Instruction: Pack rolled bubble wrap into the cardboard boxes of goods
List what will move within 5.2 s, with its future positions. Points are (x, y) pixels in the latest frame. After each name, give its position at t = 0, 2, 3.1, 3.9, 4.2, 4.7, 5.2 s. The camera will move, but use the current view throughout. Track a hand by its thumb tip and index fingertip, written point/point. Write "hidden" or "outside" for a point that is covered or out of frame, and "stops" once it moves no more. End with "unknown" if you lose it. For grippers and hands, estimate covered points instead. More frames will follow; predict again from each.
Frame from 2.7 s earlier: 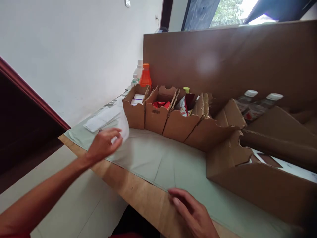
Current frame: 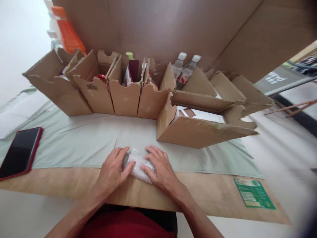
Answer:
bubble wrap sheet: (139, 165) (173, 111) (179, 111) (165, 143) (169, 144) (187, 120) hidden
cardboard box with white carton: (202, 123) (202, 123) (202, 127) (186, 136) (170, 132) (178, 115) (178, 93)
left hand: (131, 160)/(131, 149) (176, 122)/(175, 128) (184, 135)/(177, 111) (168, 180)/(155, 147) (171, 189)/(165, 158) (195, 169)/(193, 138) (193, 155)/(191, 131)
right hand: (142, 164)/(144, 160) (172, 112)/(175, 114) (231, 143)/(228, 136) (226, 146)/(221, 136) (212, 125)/(208, 113) (215, 125)/(196, 122) (212, 126)/(203, 125)

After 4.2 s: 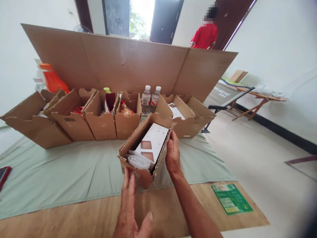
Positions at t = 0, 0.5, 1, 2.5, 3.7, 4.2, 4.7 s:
bubble wrap sheet: (139, 161) (155, 137) hidden hidden hidden hidden hidden
bubble wrap sheet: hidden hidden hidden hidden hidden (5, 132) outside
cardboard box with white carton: (147, 149) (155, 132) (151, 106) stops
cardboard box with rice cracker pack: (128, 116) (128, 116) (128, 116) (115, 170) (164, 140) stops
left hand: (145, 209)/(133, 176) (166, 182)/(158, 152) (165, 168)/(161, 146) (97, 228)/(85, 201) (24, 162)/(31, 157) outside (24, 183)/(31, 185)
right hand: (169, 139)/(169, 129) (176, 138)/(165, 137) (175, 139)/(171, 138) (152, 150)/(145, 146) unknown

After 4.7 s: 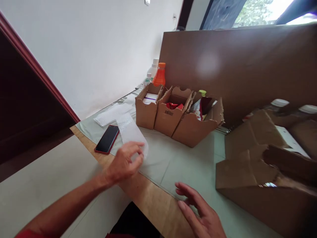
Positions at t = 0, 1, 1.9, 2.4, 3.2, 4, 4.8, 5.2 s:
bubble wrap sheet: (132, 134) (195, 233) (194, 207) (195, 219) (185, 231) outside outside outside
cardboard box with rice cracker pack: (267, 188) (267, 188) (267, 188) (267, 188) (267, 188) (292, 211) (300, 215) (274, 189)
left hand: (141, 153)/(142, 157) outside (186, 227)/(197, 222) (187, 228)/(198, 223) outside/(198, 228) (291, 204)/outside (268, 210)/(245, 172) (236, 199)/(218, 161)

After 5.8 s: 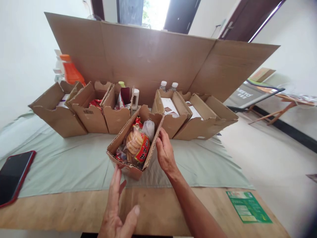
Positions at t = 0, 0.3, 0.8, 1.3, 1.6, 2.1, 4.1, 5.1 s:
bubble wrap sheet: (149, 128) (144, 124) (147, 102) stops
bubble wrap sheet: hidden hidden hidden hidden hidden hidden (72, 154) (121, 173)
cardboard box with rice cracker pack: (136, 142) (137, 138) (144, 106) stops
cardboard box with white and maroon snack bags: (118, 109) (118, 109) (118, 109) (119, 110) (118, 134) (150, 175) (175, 137) (175, 137)
left hand: (131, 198)/(118, 169) (145, 203)/(136, 172) (158, 149)/(151, 130) (115, 181)/(117, 170) (86, 179)/(86, 167) (110, 194)/(110, 183) (71, 171)/(75, 172) (98, 218)/(118, 191)
right hand: (157, 136)/(157, 125) (160, 139)/(153, 129) (171, 137)/(166, 134) (124, 113)/(120, 109) (133, 158)/(129, 163) (188, 203)/(183, 169) (125, 181)/(123, 175) (131, 199)/(125, 202)

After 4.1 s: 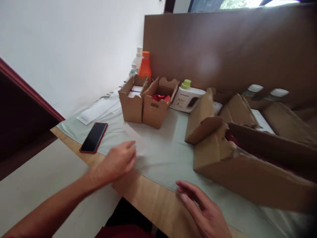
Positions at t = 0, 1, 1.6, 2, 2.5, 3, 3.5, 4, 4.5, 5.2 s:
bubble wrap sheet: (135, 140) (175, 180) (169, 175) (167, 175) (168, 187) (175, 204) hidden (259, 162) (268, 159) (196, 134)
cardboard box with white and maroon snack bags: (255, 169) (255, 169) (255, 169) (255, 169) (255, 169) (255, 169) (284, 178) (278, 181) (277, 180) (203, 149)
left hand: (132, 154)/(134, 156) (147, 209)/(170, 197) (158, 192)/(163, 176) (156, 184)/(161, 175) (156, 182)/(161, 173) (171, 203)/(165, 175) (272, 183)/(282, 165) (269, 178)/(270, 180) (221, 174)/(215, 141) (177, 170)/(167, 140)
right hand: (182, 192)/(176, 182) (181, 214)/(173, 212) (177, 203)/(170, 197) (175, 199)/(170, 190) (174, 204)/(170, 195) (185, 222)/(180, 197) unknown

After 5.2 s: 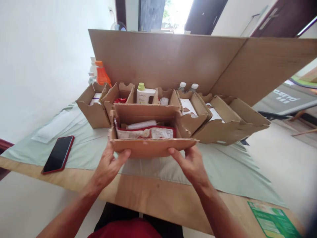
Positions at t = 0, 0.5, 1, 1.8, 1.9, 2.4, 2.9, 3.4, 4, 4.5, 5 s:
bubble wrap sheet: (142, 124) (119, 139) (124, 135) (138, 111) (139, 110) (138, 107) stops
bubble wrap sheet: hidden hidden hidden hidden hidden hidden hidden hidden (59, 120) (67, 115) (76, 147)
cardboard box with white and maroon snack bags: (149, 134) (124, 144) (126, 136) (142, 115) (142, 113) (141, 108) stops
cardboard box with red snack bags: (119, 99) (119, 99) (119, 99) (119, 99) (119, 99) (119, 99) (119, 129) (144, 161) (180, 137) stops
left hand: (130, 153)/(123, 134) (115, 178)/(99, 159) unknown
right hand: (172, 152)/(173, 139) (146, 140)/(151, 122) (148, 124)/(151, 113) (156, 132)/(151, 132) (157, 132)/(151, 133) (124, 116)/(125, 102) (123, 142)/(119, 146) (165, 187)/(171, 162) unknown

